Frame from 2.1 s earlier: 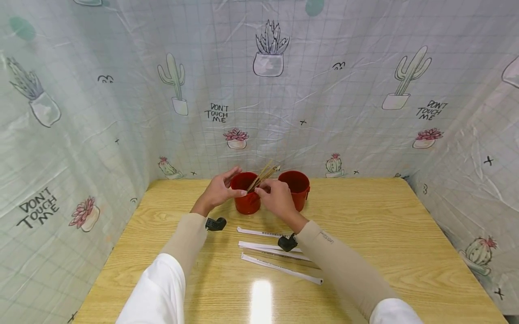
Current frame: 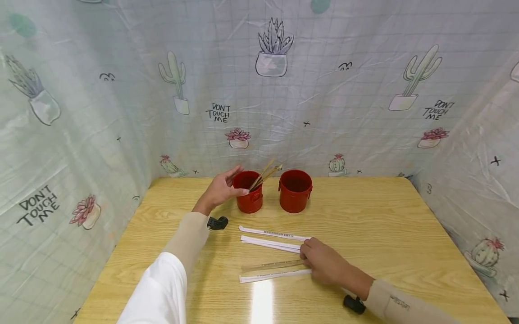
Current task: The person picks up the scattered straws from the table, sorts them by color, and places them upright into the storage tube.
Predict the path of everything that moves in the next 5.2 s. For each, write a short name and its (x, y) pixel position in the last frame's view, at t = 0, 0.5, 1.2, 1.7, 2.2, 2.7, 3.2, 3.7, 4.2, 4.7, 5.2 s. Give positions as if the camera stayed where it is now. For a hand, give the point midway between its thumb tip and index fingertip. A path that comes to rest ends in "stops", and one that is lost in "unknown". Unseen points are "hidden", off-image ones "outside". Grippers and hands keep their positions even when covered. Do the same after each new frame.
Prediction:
brown paper-wrapped straw: (277, 265) (279, 249) (281, 211) (276, 196) (272, 186) (272, 176) (269, 168) (269, 160) (268, 162) (263, 179) (263, 179)
right hand: (305, 263) (305, 252) (293, 230) (282, 217) (274, 208) (268, 200) (262, 192) (257, 181) (256, 183) (256, 190) (264, 201)

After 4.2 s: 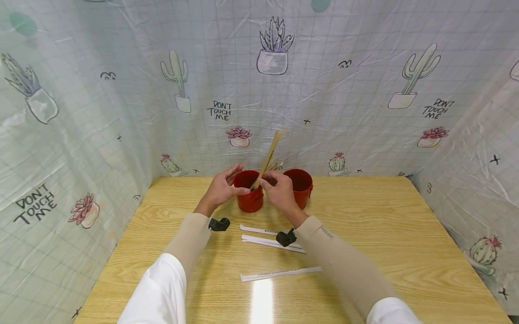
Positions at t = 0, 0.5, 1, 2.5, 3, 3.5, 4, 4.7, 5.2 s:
brown paper-wrapped straw: (268, 159) (264, 176) (264, 176) hidden hidden hidden hidden hidden hidden
left hand: (243, 176) (243, 176) (242, 177) (252, 182) (261, 188) (277, 190) (287, 181) (292, 172) (292, 172)
right hand: (257, 180) (257, 188) (265, 198) (302, 226) stops

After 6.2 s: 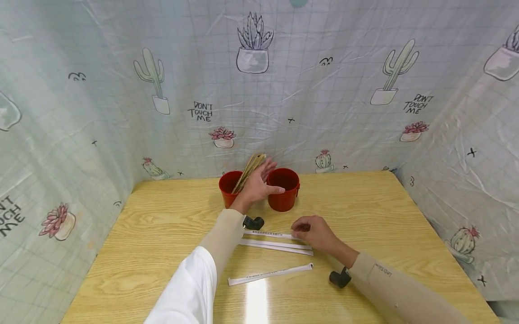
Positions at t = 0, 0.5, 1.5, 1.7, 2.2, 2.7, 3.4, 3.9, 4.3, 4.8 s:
white paper-wrapped straw: (268, 234) (268, 234) (272, 238) (277, 238) (290, 226) (294, 205) (301, 184) (303, 165) (299, 152) (292, 149)
right hand: (291, 234) (288, 237) (296, 241) (302, 240) (313, 234) (309, 226) (301, 215) (295, 194) (290, 181) (287, 178)

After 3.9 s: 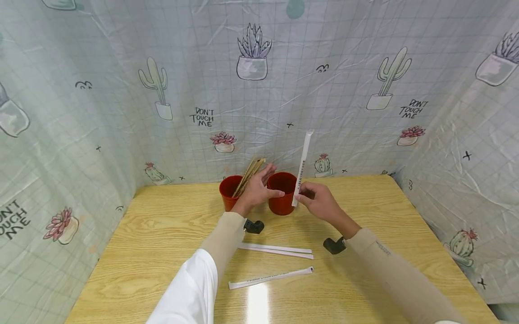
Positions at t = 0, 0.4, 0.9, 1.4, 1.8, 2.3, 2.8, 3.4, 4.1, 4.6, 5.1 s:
white paper-wrapped straw: (302, 168) (298, 155) (291, 153) (287, 160) (281, 168) stops
white paper-wrapped straw: (273, 248) (273, 248) (273, 248) (273, 248) (273, 248) (273, 248) (273, 248) (271, 248) (268, 251) (274, 248) (284, 223)
right hand: (294, 197) (289, 184) (286, 181) (286, 183) (290, 185) (284, 231) (287, 245) (287, 249) (290, 252) (301, 249) (300, 238)

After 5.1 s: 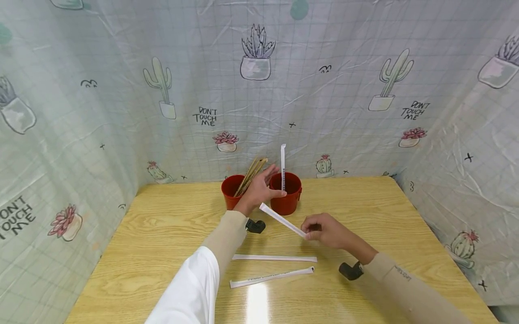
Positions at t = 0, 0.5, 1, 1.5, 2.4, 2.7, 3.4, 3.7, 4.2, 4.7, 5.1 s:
white paper-wrapped straw: (285, 222) (295, 193) (299, 169) (297, 155) (292, 153) (282, 167) stops
white paper-wrapped straw: (274, 258) (274, 258) (274, 258) (274, 258) (274, 258) (274, 258) (274, 258) (274, 258) (271, 261) (275, 258) (283, 245)
right hand: (302, 237) (299, 217) (297, 194) (294, 179) (292, 174) (294, 175) (290, 251) (291, 260) (293, 261) (300, 257) (309, 251)

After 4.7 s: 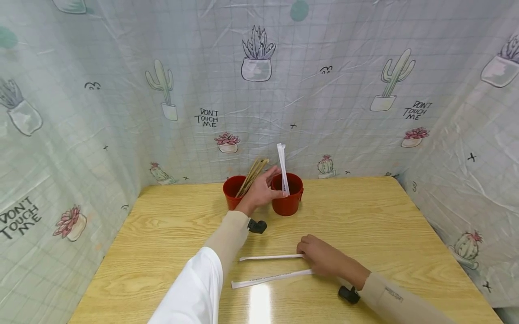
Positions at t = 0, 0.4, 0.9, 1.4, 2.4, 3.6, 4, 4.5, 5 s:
white paper-wrapped straw: (276, 257) (284, 245) (292, 212) (297, 201) (297, 160) (292, 168) stops
right hand: (302, 257) (311, 252) (305, 236) (300, 223) (293, 184) (295, 176) (293, 205) (295, 257) (297, 271)

